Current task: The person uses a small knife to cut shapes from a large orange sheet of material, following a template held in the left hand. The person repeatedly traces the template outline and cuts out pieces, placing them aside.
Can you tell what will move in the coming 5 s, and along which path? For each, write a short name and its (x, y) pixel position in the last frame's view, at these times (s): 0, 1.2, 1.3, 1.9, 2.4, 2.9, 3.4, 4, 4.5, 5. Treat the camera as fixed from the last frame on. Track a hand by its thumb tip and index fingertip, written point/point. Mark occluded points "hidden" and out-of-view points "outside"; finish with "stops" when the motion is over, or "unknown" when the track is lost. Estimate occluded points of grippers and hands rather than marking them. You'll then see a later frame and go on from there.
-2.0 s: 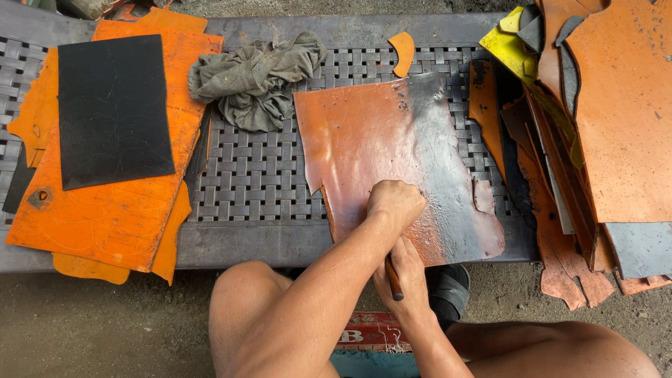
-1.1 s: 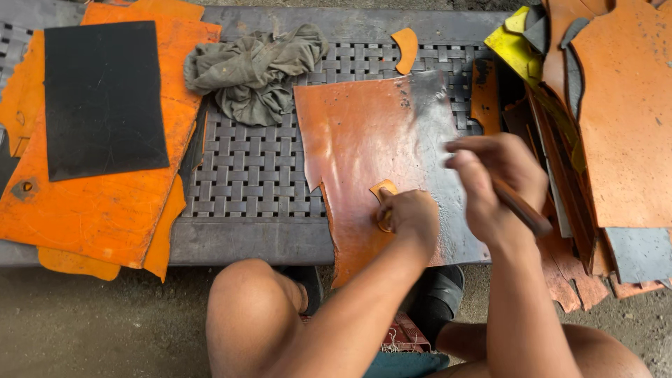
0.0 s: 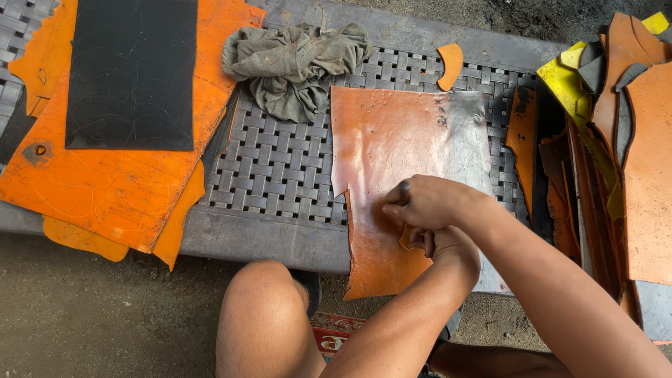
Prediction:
wooden-handled awl: (403, 193) (529, 166) (554, 216) (520, 282) (437, 335) (494, 309) (460, 275) stops
small curved orange template: (405, 237) (402, 217) (406, 209) (388, 239) (379, 232) (413, 254) (443, 226) stops
left hand: (434, 249)/(426, 239) (417, 235)/(407, 217) (411, 243)/(407, 232) (358, 258)/(371, 227) (354, 234)/(358, 229) (404, 266)/(398, 238) (433, 247)/(438, 218) stops
right hand: (386, 211)/(385, 209) (481, 157)/(487, 165) (509, 193)/(522, 211) (507, 261)/(515, 266) (403, 329)/(407, 320) (473, 281)/(470, 265) (439, 260)/(446, 243) stops

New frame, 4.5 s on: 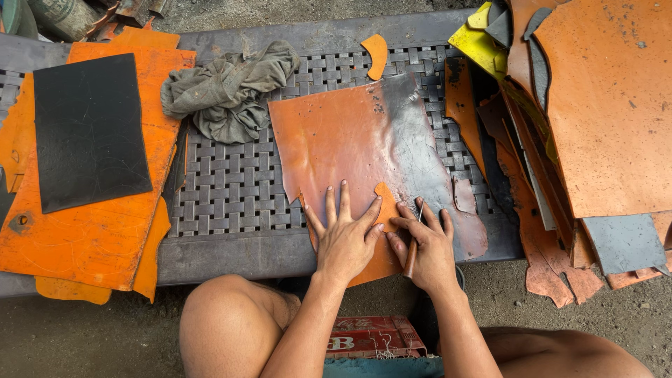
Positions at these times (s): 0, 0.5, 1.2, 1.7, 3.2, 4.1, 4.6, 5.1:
left hand: (381, 226)/(380, 200) (383, 228)/(380, 201) (376, 225)/(379, 200) (366, 224)/(380, 203) (366, 224)/(380, 204) (367, 225)/(380, 204) (367, 225)/(380, 204) (376, 222)/(369, 225)

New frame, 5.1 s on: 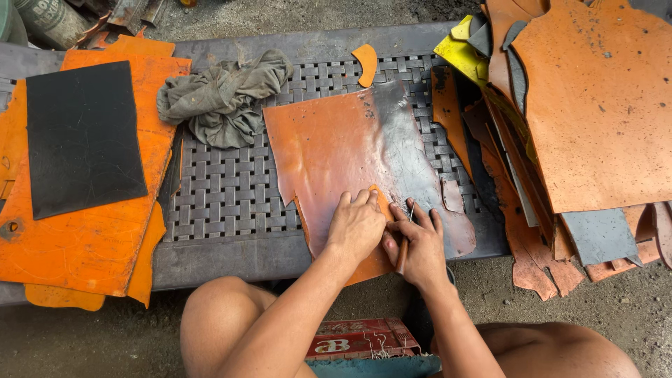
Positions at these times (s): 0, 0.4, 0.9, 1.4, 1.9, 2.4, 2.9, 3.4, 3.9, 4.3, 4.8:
wooden-handled awl: (404, 247) (432, 178) (420, 179) (424, 255) (417, 281) (412, 272) (431, 182) (364, 182) (358, 183) (357, 154) (360, 155)
small curved orange template: (381, 203) (384, 208) (382, 208) (382, 211) (390, 229) (380, 220) (371, 211) (370, 226) (371, 226) (371, 218) (371, 218)
left hand: (368, 227)/(361, 230) (369, 223)/(366, 223) (370, 225)/(364, 230) (372, 225)/(368, 230) (379, 211)/(378, 214) (383, 217)/(383, 219) (395, 222)/(391, 225) (399, 226)/(390, 229) (400, 226)/(387, 227) (396, 234)/(386, 227) (396, 236)/(385, 229)
right hand: (386, 237)/(388, 226) (408, 163)/(398, 176) (394, 167)/(388, 184) (401, 235)/(394, 247) (393, 249)/(388, 253) (396, 243)/(401, 257) (385, 169)/(392, 178) (343, 205)/(355, 215) (344, 203)/(361, 206) (332, 170)/(351, 182) (341, 171)/(356, 180)

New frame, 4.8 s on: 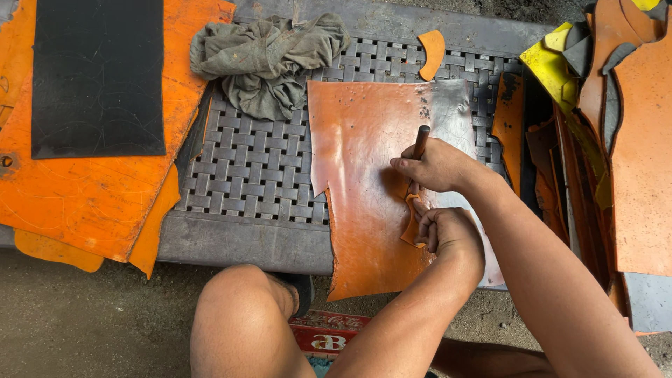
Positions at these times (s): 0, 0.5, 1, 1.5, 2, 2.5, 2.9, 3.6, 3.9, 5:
wooden-handled awl: (419, 149) (518, 175) (493, 286) (505, 281) (472, 280) (456, 267) stops
small curved orange template: (413, 219) (413, 216) (375, 228) (385, 258) (425, 238) (440, 220) stops
left hand: (436, 243)/(426, 234) (427, 234)/(418, 214) (372, 261)/(374, 230) (375, 253)/(389, 232) (409, 252)/(416, 227) (425, 234)/(432, 207) (424, 235)/(433, 210) (425, 235)/(432, 212) (425, 235)/(431, 212) (405, 235)/(430, 213)
right hand: (394, 163)/(406, 175) (500, 154)/(486, 170) (480, 264)/(490, 261) (494, 255)/(499, 252) (452, 261)/(456, 252) (432, 253)/(443, 237) stops

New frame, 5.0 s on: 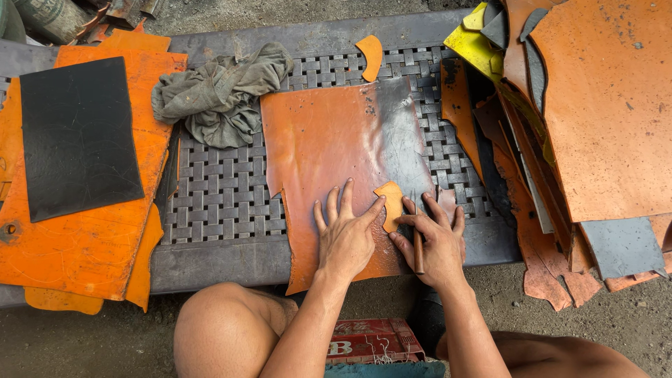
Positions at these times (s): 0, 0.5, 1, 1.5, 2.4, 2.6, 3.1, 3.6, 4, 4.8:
wooden-handled awl: (418, 245) (416, 246) (413, 247) (451, 153) (445, 172) (443, 213) (439, 289) (403, 282) (476, 278) (388, 177)
small curved orange template: (392, 205) (393, 205) (395, 198) (398, 200) (395, 201) (394, 201) (395, 228) hidden hidden (393, 223)
left hand: (366, 226)/(384, 201) (366, 225)/(385, 199) (385, 225)/(388, 199) (380, 222)/(392, 196) (379, 222)/(390, 196) (379, 221)/(388, 198) (386, 211)/(384, 216) (403, 204)/(402, 209) (407, 209)/(404, 214) (419, 224)/(409, 220)
right hand: (390, 238)/(399, 224) (389, 238)/(397, 221) (395, 240)/(400, 223) (421, 145)/(419, 166) (414, 161)/(414, 179) (417, 193)/(417, 209) (416, 256)/(413, 254) (387, 255)/(392, 246) (465, 241)/(460, 242) (368, 199)/(382, 210)

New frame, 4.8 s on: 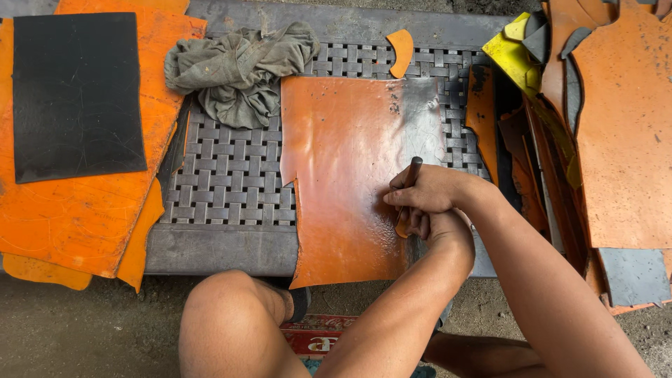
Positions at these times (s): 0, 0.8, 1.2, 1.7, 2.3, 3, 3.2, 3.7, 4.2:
wooden-handled awl: (411, 178) (394, 166) (461, 194) (456, 200) (453, 200) (460, 251) (450, 253) (439, 246) (434, 247)
small curved orange template: (403, 224) (405, 215) (408, 211) (405, 212) (402, 210) (402, 226) (405, 220) (409, 206) (409, 204)
left hand: (430, 228)/(420, 223) (420, 222)/(416, 211) (415, 217)/(415, 197) (410, 219)/(409, 198) (410, 222)/(408, 196) (410, 191)/(409, 196) (403, 194)/(401, 198) (399, 192)/(397, 195) (395, 196)/(392, 196)
right hand: (387, 199)/(399, 211) (368, 176)/(380, 175) (439, 188)/(440, 177) (439, 193)/(436, 183) (437, 195)/(433, 185) (453, 225)/(457, 216) (431, 233)/(446, 226) (409, 237)/(438, 228) (409, 236)/(430, 225)

